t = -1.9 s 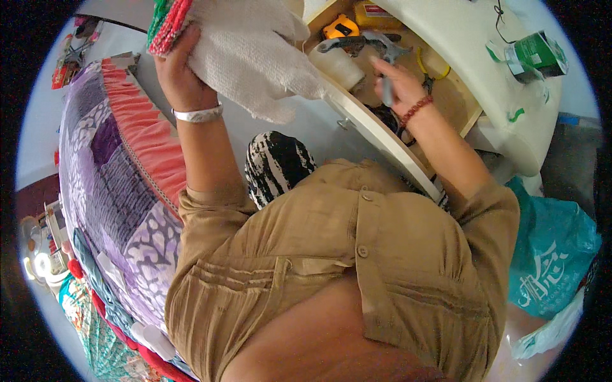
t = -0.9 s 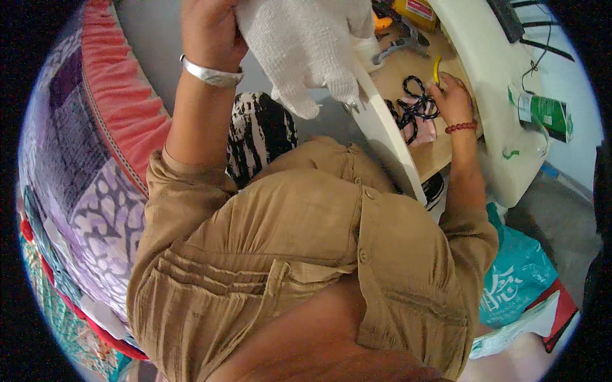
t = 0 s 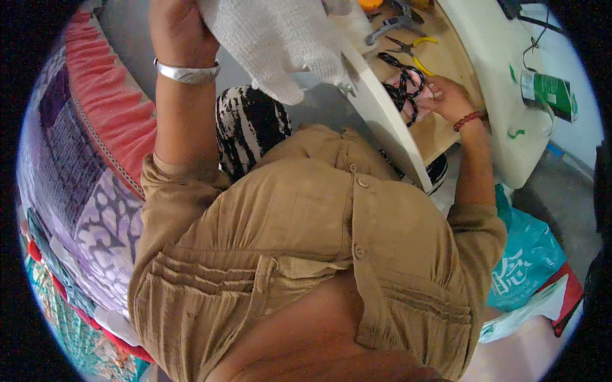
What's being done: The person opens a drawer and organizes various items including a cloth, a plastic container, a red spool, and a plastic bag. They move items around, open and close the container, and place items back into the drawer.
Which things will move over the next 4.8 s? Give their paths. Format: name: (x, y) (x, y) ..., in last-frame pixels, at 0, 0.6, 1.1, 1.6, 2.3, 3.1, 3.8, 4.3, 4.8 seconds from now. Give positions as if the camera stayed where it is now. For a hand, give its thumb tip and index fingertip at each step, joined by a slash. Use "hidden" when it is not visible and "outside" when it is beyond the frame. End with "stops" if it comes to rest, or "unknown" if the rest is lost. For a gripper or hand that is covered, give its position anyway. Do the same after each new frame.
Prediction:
bundle of white work gloves: (273, 40) (277, 18) outside outside outside outside outside (470, 79) (462, 109)
pink checked cloth: (417, 95) (450, 83) (515, 130) (534, 110) (509, 86) (515, 130) (521, 135) (552, 143) (544, 135)
right hand: (427, 97)/(429, 82) (441, 81)/(434, 68) (492, 105)/(491, 108) (495, 85)/(486, 58) (479, 68)/(468, 50) (489, 89)/(466, 67) (495, 110)/(504, 92) (530, 111)/(533, 104) (502, 94)/(500, 95)

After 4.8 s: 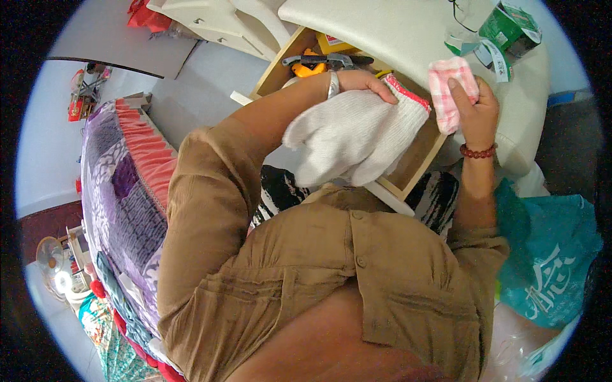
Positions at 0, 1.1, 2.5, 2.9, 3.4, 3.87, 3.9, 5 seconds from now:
bundle of white work gloves: (361, 132) (414, 92) (401, 86) stops
grey and black pruning shears: (330, 61) (330, 61) (330, 61) (330, 61) (341, 66) (339, 68) (340, 67) (376, 93)
black braided cord: (347, 128) (347, 128) (408, 118) (427, 134) (403, 124) stops
left hand: (392, 100)/(395, 106) (399, 44)/(409, 53) (388, 117)/(404, 101) (421, 135)/(423, 132) (334, 87)/(322, 58) (318, 76)/(317, 49) (315, 70)/(316, 47) (372, 118)/(372, 98)

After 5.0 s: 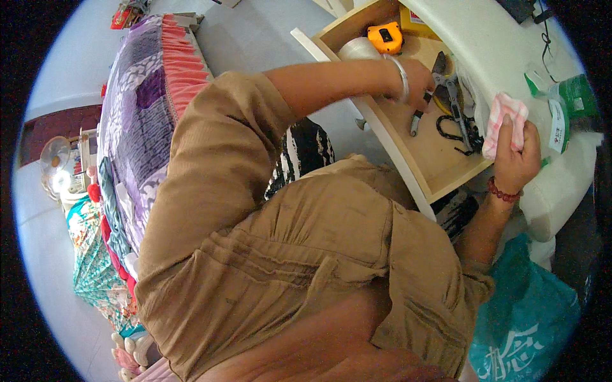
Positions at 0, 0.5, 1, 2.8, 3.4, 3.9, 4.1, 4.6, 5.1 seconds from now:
pink checked cloth: (505, 122) (505, 122) (505, 122) (502, 119) (504, 121) (501, 119) (504, 121) (504, 121) (479, 124)
orange tape measure: (384, 37) (387, 38) (387, 31) (387, 31) (395, 35) (389, 29) (394, 28) (383, 27) (383, 27)
white spool of string: (360, 52) (360, 52) (396, 71) (442, 55) (440, 46) stops
white-fronted wooden tool drawer: (404, 107) (404, 107) (404, 107) (404, 107) (404, 107) (404, 107) (404, 107) (404, 107) (404, 93)
left hand: (423, 111)/(430, 92) (362, 63)/(388, 64) (367, 74)/(403, 55) (450, 59)/(446, 27) (398, 39)/(395, 26) (382, 58)/(388, 51) (386, 59)/(393, 51) (371, 82)/(371, 78) (365, 114)/(366, 110)
right hand: (507, 117)/(514, 121) (507, 118)/(515, 120) (507, 117)/(513, 122) (503, 116)/(508, 124) (506, 116)/(513, 117) (506, 116)/(512, 121) (507, 117)/(512, 121) (504, 117)/(511, 121) (476, 120)/(487, 119)

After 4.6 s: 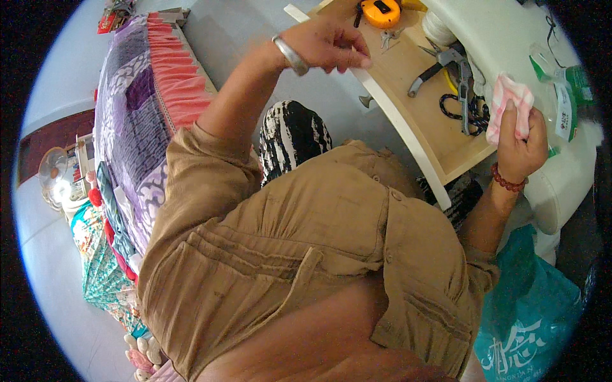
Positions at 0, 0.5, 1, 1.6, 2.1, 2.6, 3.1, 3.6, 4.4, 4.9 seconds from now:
pink checked cloth: (510, 107) (482, 109) (452, 103) hidden hidden hidden hidden hidden hidden hidden
white-fronted wooden tool drawer: (411, 88) (399, 76) (415, 68) (443, 57) (437, 55) stops
white-fronted wooden sewing drawer: hidden hidden hidden (411, 81) (411, 81) (417, 78) (408, 87) (398, 103) (393, 98) (393, 98)
long wooden knitting needle: hidden hidden hidden hidden hidden hidden (405, 54) (405, 54) (379, 72) (397, 80)
left hand: (365, 66)/(365, 62) (360, 100)/(361, 96) (393, 97)/(395, 75) (436, 53)/(448, 40) (419, 74)/(415, 66) (427, 79)/(421, 74) (391, 100)/(384, 96) (361, 111)/(358, 110) (356, 67)/(359, 56) (376, 74)/(383, 70)
right hand: (509, 102)/(517, 106) (479, 104)/(491, 103) (467, 108)/(473, 83) (552, 98)/(575, 97) (542, 93)/(572, 96) (537, 87)/(567, 92) (539, 88)/(564, 90) (538, 92)/(549, 86) (538, 92)/(537, 84) (534, 90)/(534, 83)

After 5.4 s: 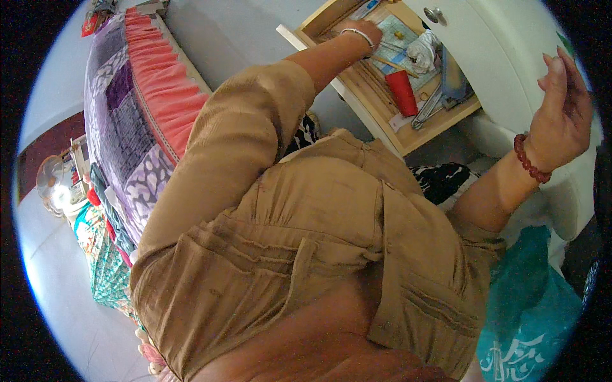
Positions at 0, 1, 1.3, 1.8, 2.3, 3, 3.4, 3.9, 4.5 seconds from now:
long wooden knitting needle: (390, 64) (294, 48) stops
translucent blue plastic case: (453, 74) (430, 78) (411, 80) (384, 73) (362, 48) (280, 14) (294, 13) (325, 21) (340, 32)
small clear bag of dark items: hidden (457, 92) (457, 92) (457, 92) (457, 92) (448, 80) (429, 63) hidden hidden
left hand: (373, 40)/(376, 36) (443, 88)/(439, 92) (422, 90)/(423, 94) (406, 88)/(406, 86) (397, 77)/(390, 64) (332, 15)/(334, 5) (351, 25)/(337, 15) (391, 67)/(369, 28) (388, 54)/(389, 39)
right hand: (559, 63)/(557, 53) (556, 58)/(557, 55) (553, 57)/(555, 54) (564, 70)/(561, 65) (448, 48)/(451, 32) (431, 87)/(438, 74) (415, 64)/(424, 49) (366, 35)/(382, 14) (388, 36)/(397, 20)

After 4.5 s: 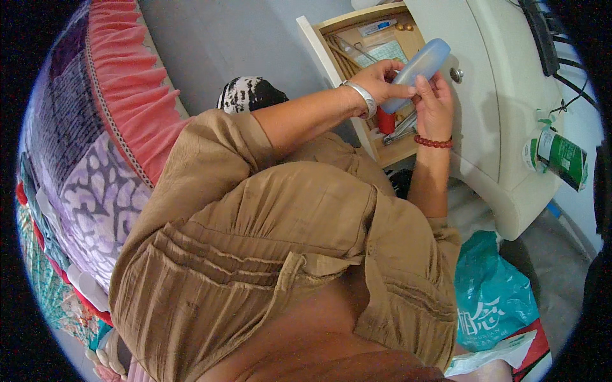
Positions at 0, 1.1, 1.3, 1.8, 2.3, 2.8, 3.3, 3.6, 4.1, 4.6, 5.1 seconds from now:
translucent blue plastic case: (415, 74) (418, 78) (417, 78) (415, 79) (415, 81) (415, 81) (418, 75) (420, 82) (424, 91) (414, 92) (414, 94)
left hand: (416, 92)/(409, 73) (417, 94)/(413, 77) (418, 94)/(412, 77) (420, 95)/(410, 75) (417, 99)/(410, 78) (417, 98)/(409, 79) (408, 72)/(418, 80) (397, 62)/(425, 86) (396, 61)/(399, 75) (406, 105)/(402, 90) (407, 110)/(404, 93)
right hand: (422, 78)/(426, 63) (423, 79)/(426, 63) (424, 78)/(426, 63) (422, 77)/(423, 62) (420, 78)/(424, 64) (421, 79)/(423, 66) (440, 82)/(435, 69) (452, 88)/(429, 62) (446, 91)/(438, 75) (429, 89)/(425, 81) (423, 98)/(423, 82)

